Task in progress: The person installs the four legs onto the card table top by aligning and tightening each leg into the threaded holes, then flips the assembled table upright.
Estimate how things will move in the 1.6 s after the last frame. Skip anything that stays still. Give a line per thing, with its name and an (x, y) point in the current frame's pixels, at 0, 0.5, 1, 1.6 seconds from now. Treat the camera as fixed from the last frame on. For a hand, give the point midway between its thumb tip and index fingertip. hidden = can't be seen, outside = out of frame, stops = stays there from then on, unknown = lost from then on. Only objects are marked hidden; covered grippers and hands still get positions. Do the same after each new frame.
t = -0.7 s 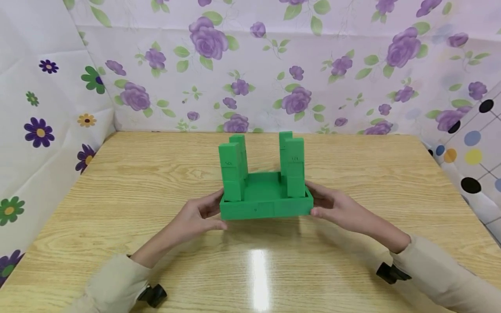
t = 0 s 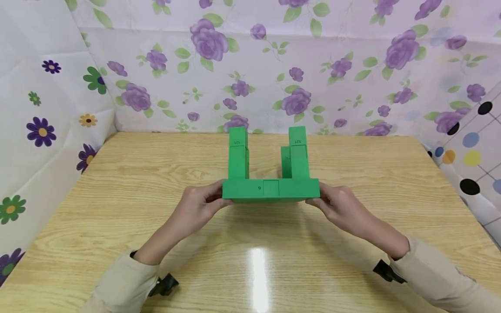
right hand: (301, 195) (300, 190) (297, 185) (299, 177)

